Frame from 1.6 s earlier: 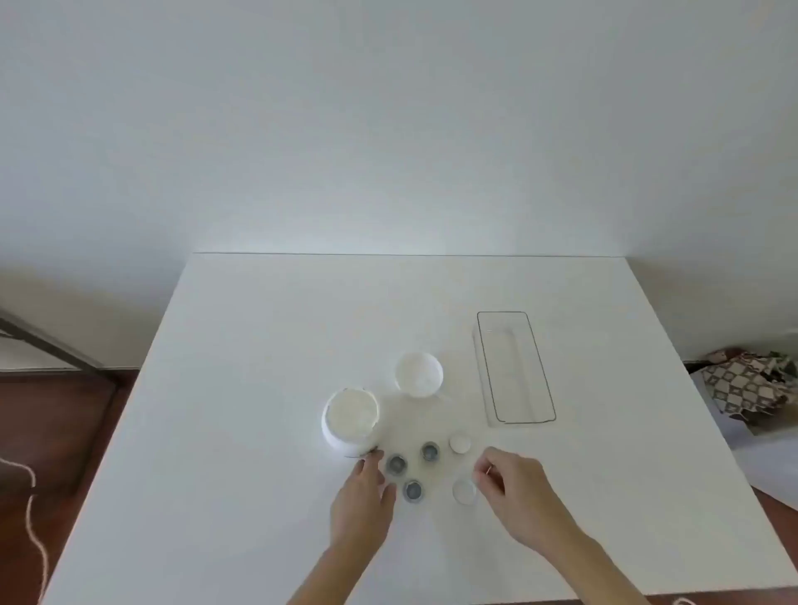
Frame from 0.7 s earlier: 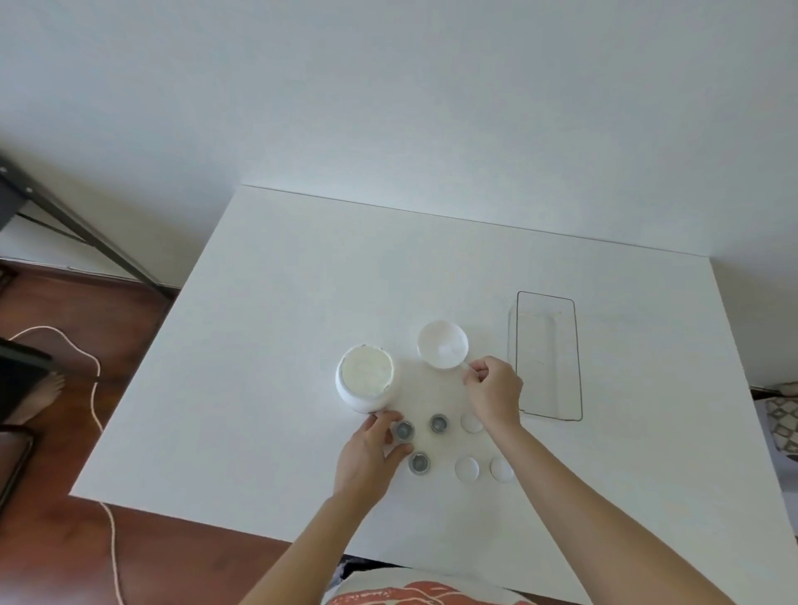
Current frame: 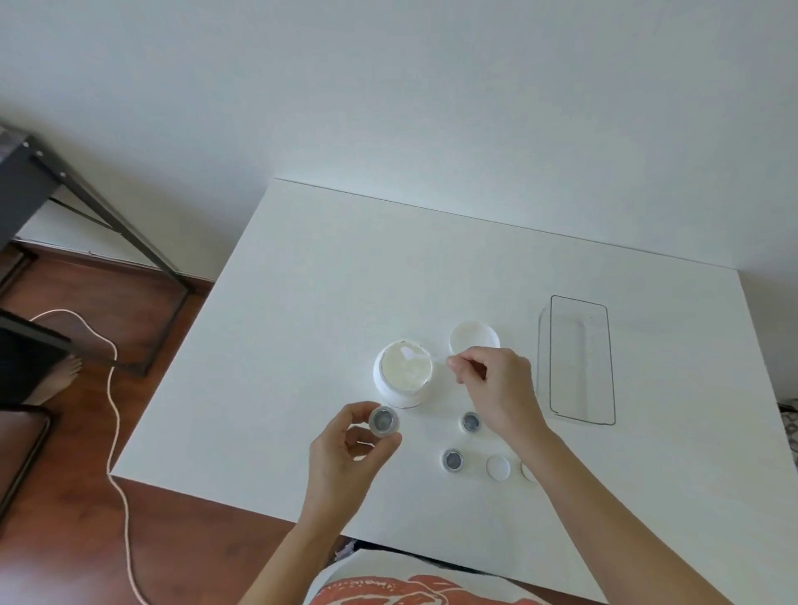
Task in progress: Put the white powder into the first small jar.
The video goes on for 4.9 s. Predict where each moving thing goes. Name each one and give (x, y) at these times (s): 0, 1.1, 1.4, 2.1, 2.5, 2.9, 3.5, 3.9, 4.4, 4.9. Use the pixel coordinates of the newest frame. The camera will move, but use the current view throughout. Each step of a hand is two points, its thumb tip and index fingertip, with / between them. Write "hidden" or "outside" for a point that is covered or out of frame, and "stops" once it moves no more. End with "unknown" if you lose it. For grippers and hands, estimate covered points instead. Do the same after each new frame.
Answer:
small glass jar with grey rim: (383, 422) (358, 397) (373, 382) (394, 359) (390, 356) (384, 357) (362, 362) (364, 362) (387, 362) (396, 359)
small translucent plastic spoon: (426, 357) (417, 366) (426, 352) (413, 355) (415, 356) (433, 333) (411, 363) (421, 370) (431, 342) (416, 350)
left hand: (395, 436)/(384, 416) (369, 409)/(357, 392) (388, 396)/(372, 382) (405, 374)/(394, 356) (401, 371)/(390, 353) (394, 373)/(382, 353) (377, 378)/(360, 358) (374, 382)/(366, 353) (398, 380)/(391, 350) (406, 375)/(405, 349)
right hand: (453, 356)/(456, 377) (439, 343)/(453, 367) (459, 338)/(458, 361) (435, 344)/(442, 353) (452, 363)/(443, 361) (468, 329)/(468, 342) (417, 347)/(430, 362) (447, 352)/(460, 376) (468, 330)/(464, 355) (444, 335)/(451, 348)

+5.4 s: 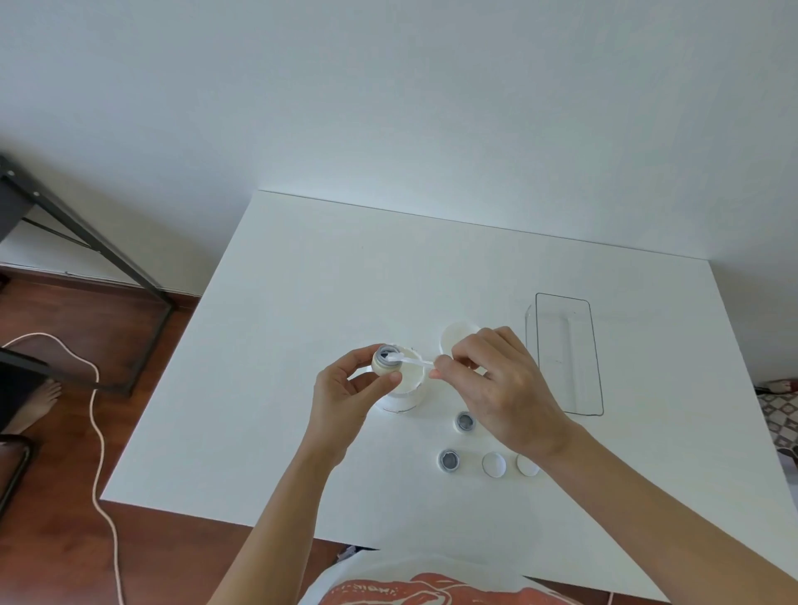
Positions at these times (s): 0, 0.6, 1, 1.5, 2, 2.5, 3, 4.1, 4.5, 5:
small glass jar with grey rim: (387, 361) (376, 362) (363, 369) (363, 371) (389, 365) (387, 362) (377, 362) (358, 368) (373, 365) (380, 360)
small translucent plastic spoon: (411, 361) (417, 350) (399, 359) (416, 360) (415, 345) (412, 364) (426, 350) (411, 369) (421, 342) (402, 345)
left hand: (398, 375)/(393, 349) (386, 378)/(379, 350) (376, 384)/(366, 355) (376, 387)/(366, 359) (403, 380)/(395, 352) (398, 379)/(392, 352) (390, 378)/(382, 353) (373, 382)/(362, 356) (385, 380)/(376, 355) (393, 375)/(384, 349)
right hand: (448, 355)/(444, 358) (436, 339)/(445, 350) (399, 347)/(407, 356) (444, 341)/(451, 361) (447, 325)/(450, 340) (443, 361)/(448, 364) (462, 338)/(463, 345) (431, 342)/(441, 362) (451, 322)/(451, 343) (429, 330)/(434, 340)

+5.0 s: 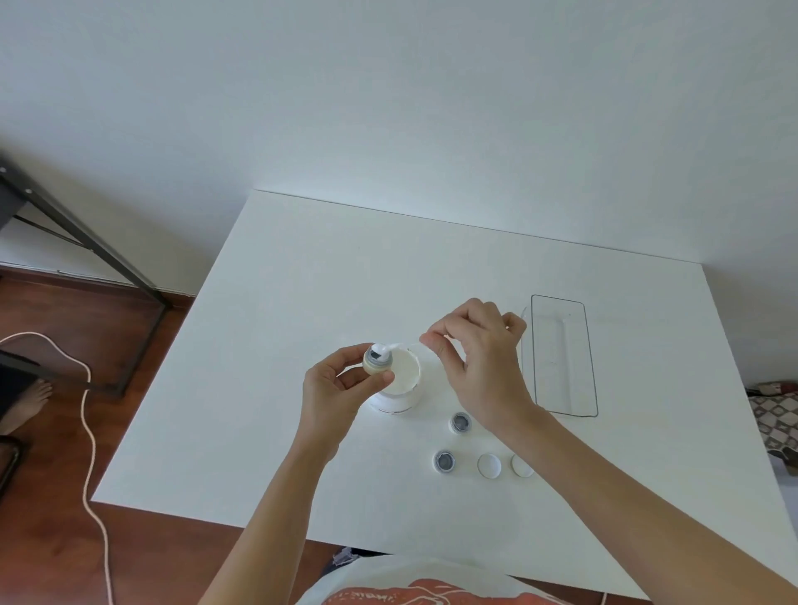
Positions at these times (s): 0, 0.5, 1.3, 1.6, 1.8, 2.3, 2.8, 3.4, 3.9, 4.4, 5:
small glass jar with grey rim: (377, 361) (369, 358) (364, 362) (360, 366) (361, 367) (374, 364) (383, 358) (377, 355) (365, 359) (359, 363) (366, 364)
small translucent plastic spoon: (399, 346) (398, 359) (403, 363) (399, 374) (406, 372) (418, 341) (404, 348) (406, 360) (410, 359) (398, 371) (420, 344)
left hand: (390, 376)/(381, 350) (382, 375)/(373, 350) (376, 380)/(364, 352) (373, 382)/(361, 354) (372, 382)/(360, 355) (386, 382)/(378, 355) (393, 374)/(386, 348) (389, 372)/(380, 349) (379, 376)/(368, 350) (373, 381)/(361, 354) (378, 382)/(368, 355)
right hand: (426, 331)/(430, 341) (431, 356)/(433, 360) (419, 354)/(424, 363) (403, 353)/(414, 367) (427, 346)/(437, 371) (452, 322)/(450, 345) (435, 337)/(438, 352) (440, 349)/(445, 366) (428, 348)/(437, 357) (399, 353)/(406, 361) (450, 327)/(449, 348)

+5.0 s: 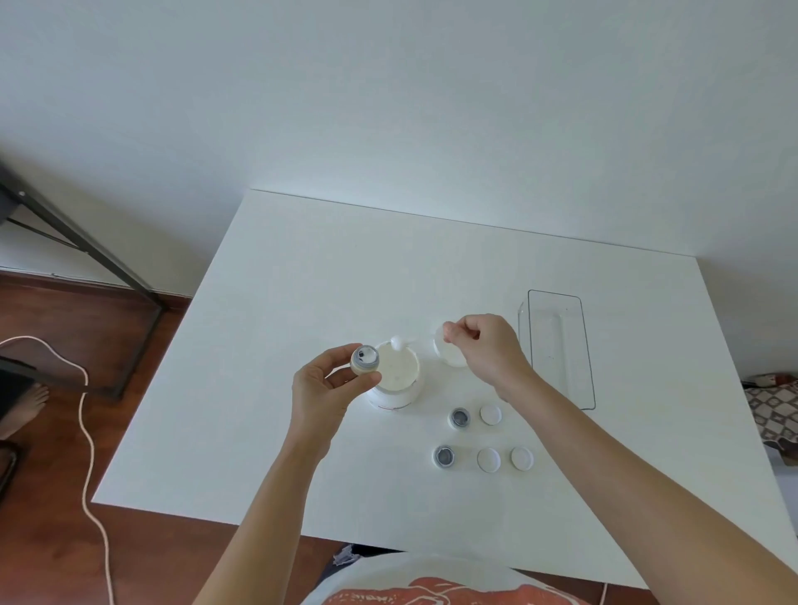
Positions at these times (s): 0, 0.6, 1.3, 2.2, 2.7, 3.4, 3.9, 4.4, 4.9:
small translucent plastic spoon: (418, 339) (396, 346) (408, 341) (402, 369) (423, 347) (391, 348) (396, 357) (413, 353) (401, 368)
right hand: (447, 322)/(446, 344) (421, 329)/(427, 340) (443, 329)/(443, 341) (406, 349)/(413, 355) (453, 331)/(455, 353) (418, 329)/(423, 343) (427, 352)/(430, 361) (434, 343)/(442, 354) (425, 340)/(435, 362)

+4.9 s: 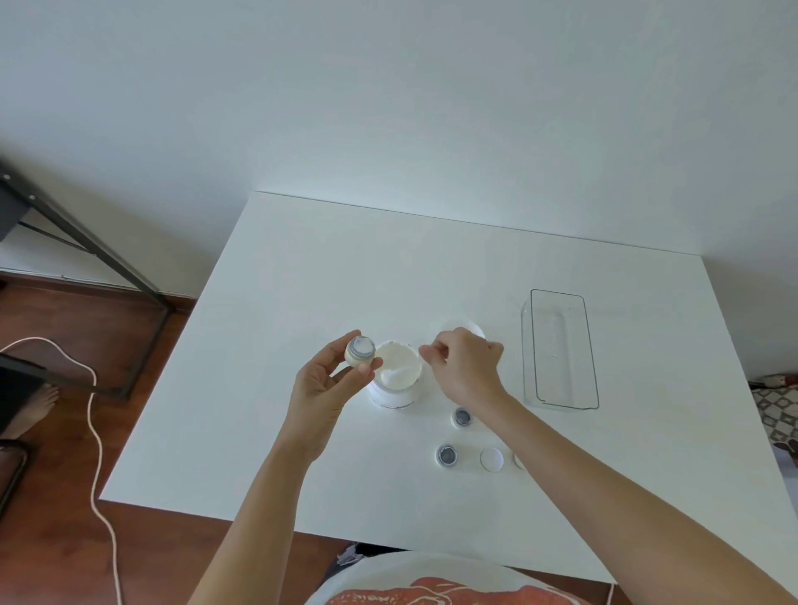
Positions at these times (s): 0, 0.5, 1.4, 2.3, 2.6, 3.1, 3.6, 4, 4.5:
small glass jar with grey rim: (360, 351) (369, 347) (378, 348) (386, 354) (389, 358) (387, 356) (381, 348) (368, 346) (361, 353)
small translucent plastic spoon: (403, 367) (425, 337) (406, 348) (423, 337) (419, 337) (429, 335) (418, 345) (429, 328) (423, 369)
left hand: (368, 367)/(362, 336) (378, 368)/(371, 341) (379, 360)/(390, 345) (393, 371)/(391, 339) (392, 371)/(397, 342) (388, 376)/(391, 341) (394, 369)/(384, 337) (381, 368)/(366, 342) (373, 373)/(360, 347)
right hand: (427, 339)/(437, 361) (457, 330)/(455, 352) (438, 346)/(437, 354) (455, 318)/(460, 344) (452, 316)/(460, 341) (464, 312)/(469, 334) (453, 323)/(460, 346) (467, 322)/(464, 342) (443, 373)/(437, 371)

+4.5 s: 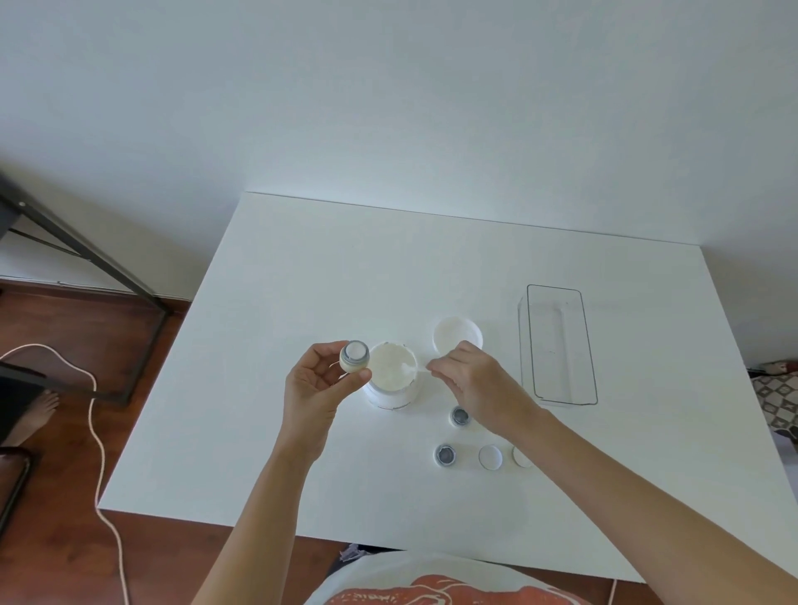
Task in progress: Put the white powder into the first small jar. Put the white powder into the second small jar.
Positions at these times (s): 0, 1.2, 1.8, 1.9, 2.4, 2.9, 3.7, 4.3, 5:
small glass jar with grey rim: (354, 355) (377, 363) (482, 378) (484, 376) (479, 370) (473, 372) stops
small glass jar with grey rim: (459, 417) (459, 417) (459, 417) (459, 417) (459, 417) (459, 417) (459, 417) (455, 412) (353, 399)
small translucent plastic spoon: (418, 369) (476, 348) (583, 365) (588, 372) (607, 389) (590, 385) (552, 371) (510, 351) (393, 361)
left hand: (367, 375)/(352, 350) (389, 384)/(377, 358) (488, 391)/(480, 373) (489, 387)/(482, 370) (480, 386)/(476, 364) (471, 389)/(468, 362) (446, 433)/(460, 400) (460, 430)/(461, 404) (368, 414)/(354, 393)
right hand: (439, 373)/(432, 371) (510, 346)/(501, 358) (628, 380)/(613, 384) (635, 386)/(618, 390) (653, 402)/(639, 405) (635, 397)/(622, 399) (585, 396)/(576, 388) (548, 357)/(540, 358) (401, 349)/(407, 357)

